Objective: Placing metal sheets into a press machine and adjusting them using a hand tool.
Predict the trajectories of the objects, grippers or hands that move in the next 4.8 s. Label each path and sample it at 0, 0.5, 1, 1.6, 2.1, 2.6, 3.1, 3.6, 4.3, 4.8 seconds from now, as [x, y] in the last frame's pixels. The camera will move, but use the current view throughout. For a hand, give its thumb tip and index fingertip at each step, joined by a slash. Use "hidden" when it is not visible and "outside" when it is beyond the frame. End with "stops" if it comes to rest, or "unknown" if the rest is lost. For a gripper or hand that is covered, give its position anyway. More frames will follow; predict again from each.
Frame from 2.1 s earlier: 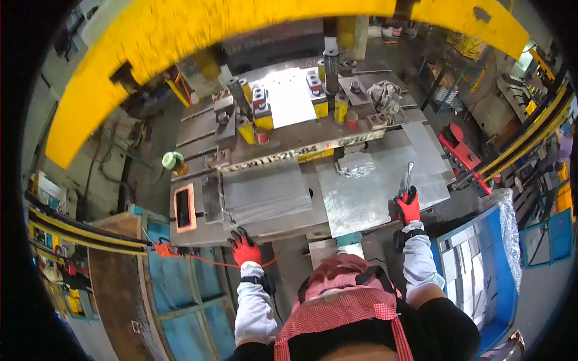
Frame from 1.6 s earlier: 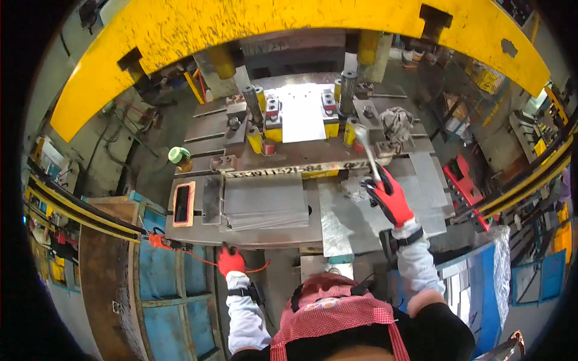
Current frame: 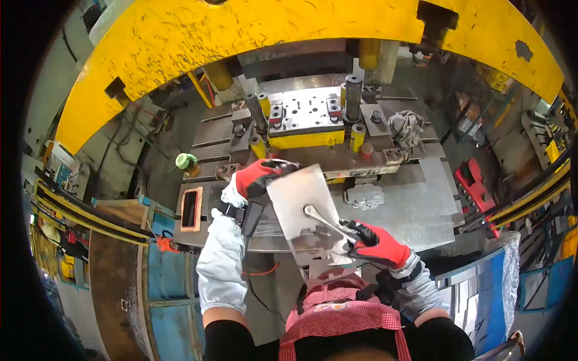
metal magnetic pickup tool: [334, 227] [329, 131] [326, 129] [405, 186] [431, 218] [431, 217] [431, 216] [431, 216] [339, 154] [362, 224]
rectangular metal sheet: [310, 221] [308, 137] [307, 134] [308, 135] [308, 135] [307, 137] [306, 136] [307, 147] [309, 162] [230, 266]
small stamped metal part: hidden hidden hidden hidden hidden hidden hidden hidden [311, 130] [335, 205]
left hand: [282, 180]/[292, 170] [294, 175]/[312, 176] [299, 162]/[319, 161] [302, 164]/[319, 161] [305, 161]/[320, 158] [303, 161]/[319, 159] [302, 161]/[318, 160] [305, 161]/[317, 158] [301, 196]/[313, 192] [224, 288]/[225, 282]
right hand: [355, 253]/[346, 224] [342, 148]/[337, 146] [339, 144]/[334, 143] [397, 205]/[408, 191] [421, 224]/[424, 223] [419, 225]/[424, 222] [418, 224]/[423, 223] [418, 224]/[421, 225] [342, 182]/[348, 158] [376, 245]/[370, 227]

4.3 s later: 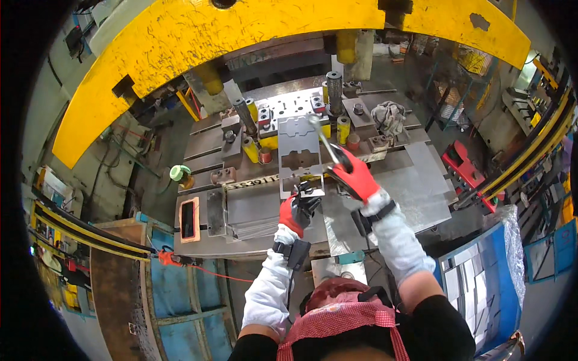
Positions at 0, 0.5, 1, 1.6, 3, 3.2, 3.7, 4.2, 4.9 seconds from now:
metal magnetic pickup tool: [327, 144] [358, 209] [376, 189] [313, 179] [352, 191] [343, 178] [332, 170] stops
rectangular metal sheet: [300, 156] [234, 269] [145, 343] hidden hidden hidden hidden hidden hidden
rectangular metal sheet: [256, 206] [256, 206] [256, 206] [256, 206] [304, 141] [305, 134] [293, 135] stops
small stamped metal part: [298, 125] [330, 194] [356, 183] hidden hidden hidden [351, 176] stops
left hand: [296, 192]/[306, 186] [231, 292]/[232, 286] [158, 297]/[157, 289] [292, 238]/[305, 228] [292, 170]/[295, 161] [291, 153]/[296, 150] [290, 158]/[307, 163] [291, 156]/[309, 160] [292, 155]/[304, 155]
right hand: [333, 170]/[337, 148] [375, 227]/[366, 211] [386, 204]/[382, 195] [332, 191]/[326, 186] [366, 218]/[358, 197] [358, 202]/[350, 183] [351, 190]/[340, 182] [351, 188]/[349, 183] [351, 183]/[347, 184]

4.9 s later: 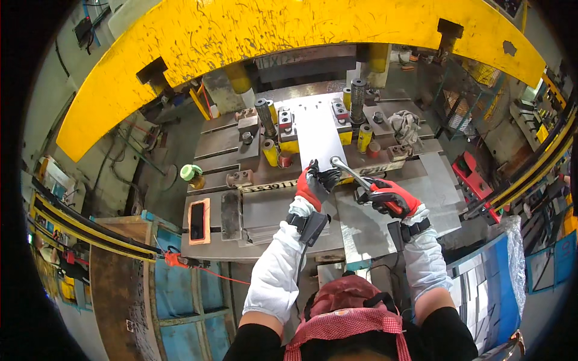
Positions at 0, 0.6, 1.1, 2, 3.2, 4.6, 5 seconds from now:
metal magnetic pickup tool: [356, 176] [357, 177] [356, 178] [389, 172] [420, 208] stops
rectangular metal sheet: [319, 140] [321, 144] [323, 153] [320, 143] [317, 124] stops
small stamped metal part: hidden hidden hidden [362, 147] [373, 192] stops
left hand: [313, 161]/[325, 162] [308, 161]/[326, 163] [308, 160]/[328, 163] [314, 164]/[323, 166] [248, 246]/[238, 240] [258, 264]/[250, 253] [255, 263]/[246, 251]
right hand: [374, 192]/[369, 192] [375, 197]/[368, 196] [372, 198]/[362, 184] [397, 191]/[391, 175] [415, 219]/[416, 219] [415, 218]/[416, 216] [413, 217]/[415, 214]

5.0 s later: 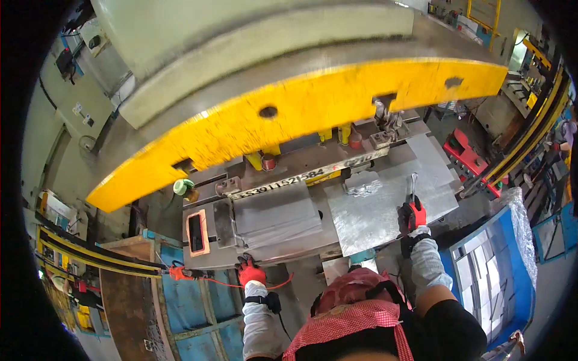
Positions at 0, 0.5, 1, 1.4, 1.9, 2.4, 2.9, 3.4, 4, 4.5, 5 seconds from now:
metal magnetic pickup tool: [413, 190] [412, 192] [314, 110] [373, 157] [370, 187] [342, 199] [314, 130] [407, 167] [427, 194] stops
rectangular metal sheet: [298, 123] [298, 123] [298, 123] [293, 130] [290, 194] [317, 203] [298, 135] stops
small stamped metal part: hidden hidden [297, 102] [346, 144] [363, 182] stops
left hand: [257, 266]/[248, 255] [260, 265]/[251, 255] [306, 189]/[307, 183] [295, 148]/[301, 147] [255, 185]/[253, 180] [254, 170]/[265, 163] [295, 169]/[309, 161] stops
right hand: [408, 203]/[410, 200] [405, 213]/[409, 199] [322, 127]/[319, 126] [389, 181]/[380, 166] [388, 210]/[379, 185] [368, 219]/[352, 201] [324, 143]/[321, 144] [400, 187]/[409, 173] [420, 208]/[431, 200] stops

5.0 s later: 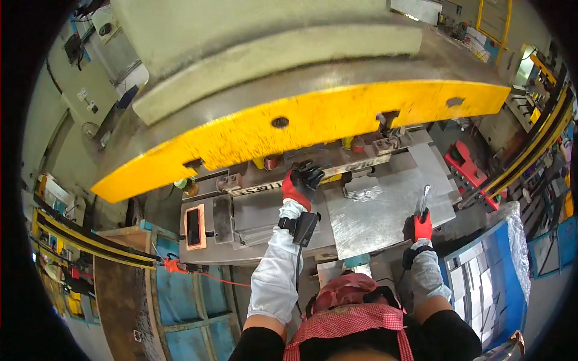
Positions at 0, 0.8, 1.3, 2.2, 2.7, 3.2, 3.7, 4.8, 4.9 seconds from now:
metal magnetic pickup tool: [423, 201] [394, 176] [331, 167] [337, 197] [323, 191] [360, 207] [344, 175] stops
rectangular metal sheet: [298, 140] [299, 140] [291, 197] hidden hidden hidden hidden hidden hidden
rectangular metal sheet: [260, 212] [260, 212] [260, 212] [260, 212] [267, 208] [308, 156] [303, 134] [295, 142] [296, 142]
small stamped metal part: hidden hidden [301, 154] [361, 186] [361, 186] [361, 186] hidden hidden hidden
left hand: [294, 166]/[308, 161] [294, 173]/[304, 168] [282, 253]/[279, 238] [254, 280]/[255, 273] [285, 222]/[298, 214] [307, 193]/[306, 176] [292, 163]/[300, 159] stops
right hand: [415, 217]/[427, 209] [388, 199]/[396, 184] [345, 186]/[339, 181] [356, 210]/[348, 201] [342, 206]/[332, 193] [375, 231]/[365, 215] [359, 195]/[350, 191] stops

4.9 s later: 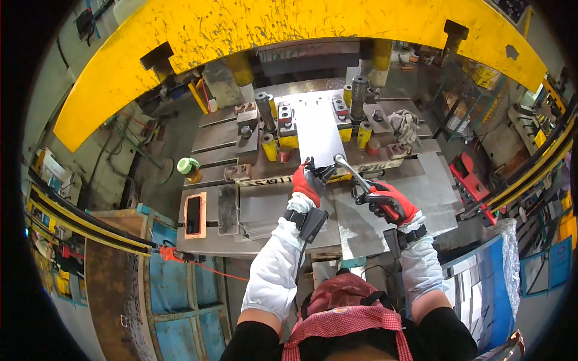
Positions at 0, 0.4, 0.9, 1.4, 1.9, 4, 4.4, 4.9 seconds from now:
metal magnetic pickup tool: [357, 176] [357, 176] [356, 177] [361, 176] [334, 116] [423, 204] stops
rectangular metal sheet: [319, 136] [321, 135] [323, 134] [325, 133] [320, 137] [315, 121] [315, 121] hidden
small stamped metal part: hidden hidden hidden hidden [317, 108] [370, 188] stops
left hand: [307, 158]/[318, 156] [307, 160]/[315, 157] [305, 161]/[317, 158] [311, 157]/[323, 155] [310, 158]/[319, 157] [261, 261]/[252, 247] stops
right hand: [372, 196]/[366, 188] [371, 198]/[365, 190] [371, 196]/[363, 188] [374, 197]/[367, 195] [339, 120]/[335, 124] [416, 217]/[418, 213] stops

